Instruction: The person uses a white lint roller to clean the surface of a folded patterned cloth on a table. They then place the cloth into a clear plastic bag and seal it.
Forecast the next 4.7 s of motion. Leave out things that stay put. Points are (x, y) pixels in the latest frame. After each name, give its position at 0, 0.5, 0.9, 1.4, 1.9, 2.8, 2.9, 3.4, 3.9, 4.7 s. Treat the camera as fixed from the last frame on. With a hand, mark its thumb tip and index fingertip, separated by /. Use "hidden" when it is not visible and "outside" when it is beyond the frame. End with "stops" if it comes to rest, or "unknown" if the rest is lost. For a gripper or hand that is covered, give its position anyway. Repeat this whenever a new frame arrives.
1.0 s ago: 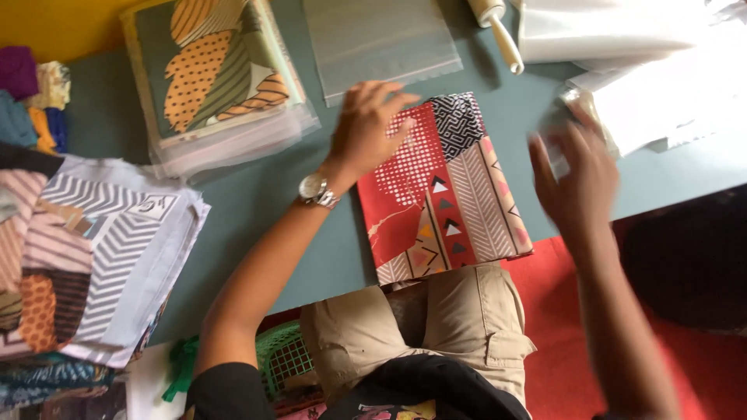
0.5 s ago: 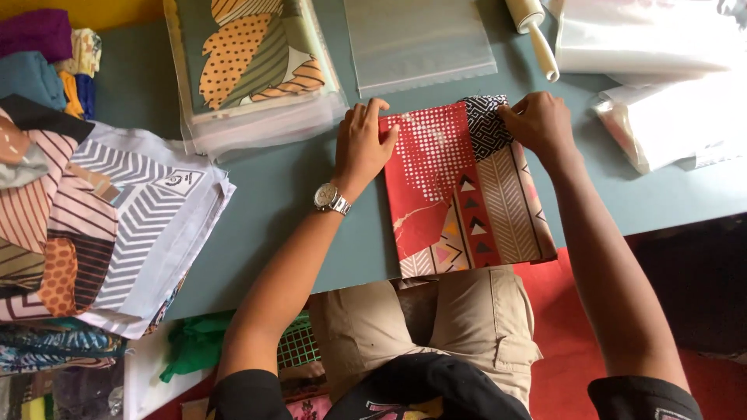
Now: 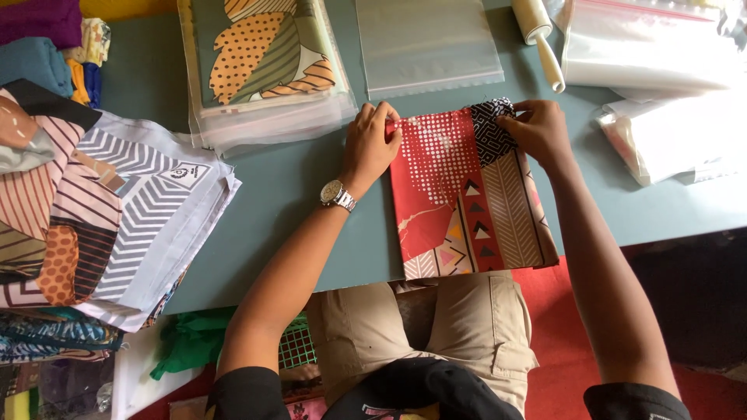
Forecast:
clear plastic zip bag: (427, 35) (427, 35) (427, 35) (425, 35) (416, 33) (430, 106) (426, 115) (436, 130) (439, 157) (415, 166)
left hand: (397, 132)/(394, 121) (397, 135)/(394, 126) (403, 120)/(402, 114) (442, 84)/(430, 95) (460, 66)/(453, 74) (449, 150)/(447, 151) (447, 165)/(450, 167) (444, 191)/(431, 195) (440, 207)/(431, 214) (443, 217)/(440, 219)
right hand: (501, 118)/(512, 108) (503, 119)/(511, 91) (502, 120)/(497, 99) (502, 121)/(496, 105) (484, 76)/(490, 79) (468, 140)/(461, 134) (458, 154)/(456, 149) (446, 190)/(441, 204) (448, 207)/(449, 217) (450, 210)/(450, 229)

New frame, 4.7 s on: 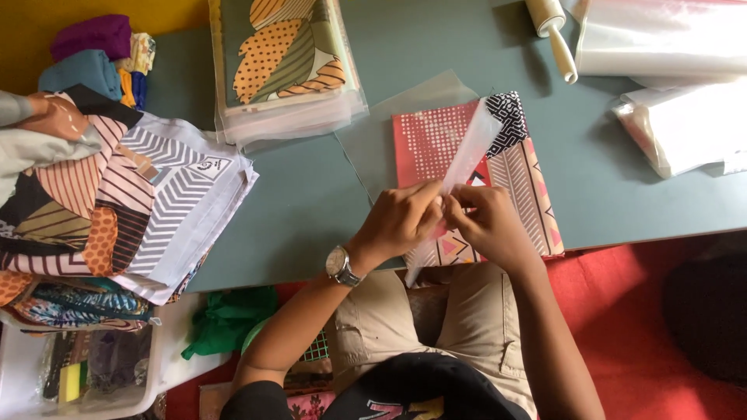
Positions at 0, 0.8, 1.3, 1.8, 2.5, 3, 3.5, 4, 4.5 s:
clear plastic zip bag: (413, 154) (409, 162) (409, 166) (409, 152) (437, 130) (460, 103) (469, 103) (426, 106) (420, 143)
left hand: (439, 203)/(437, 206) (444, 221)/(450, 217) (447, 217)/(431, 232) (448, 214)/(425, 221) (382, 136)/(399, 135) (415, 165)/(420, 86) (379, 142)/(426, 92) (411, 126)/(453, 102) (466, 92)/(523, 78)
right hand: (448, 197)/(450, 217) (443, 221)/(457, 245) (448, 212)/(455, 244) (457, 194)/(471, 213) (521, 184)/(510, 164) (474, 164)/(511, 127) (465, 182)/(530, 125) (476, 127)/(518, 105) (489, 162)/(473, 155)

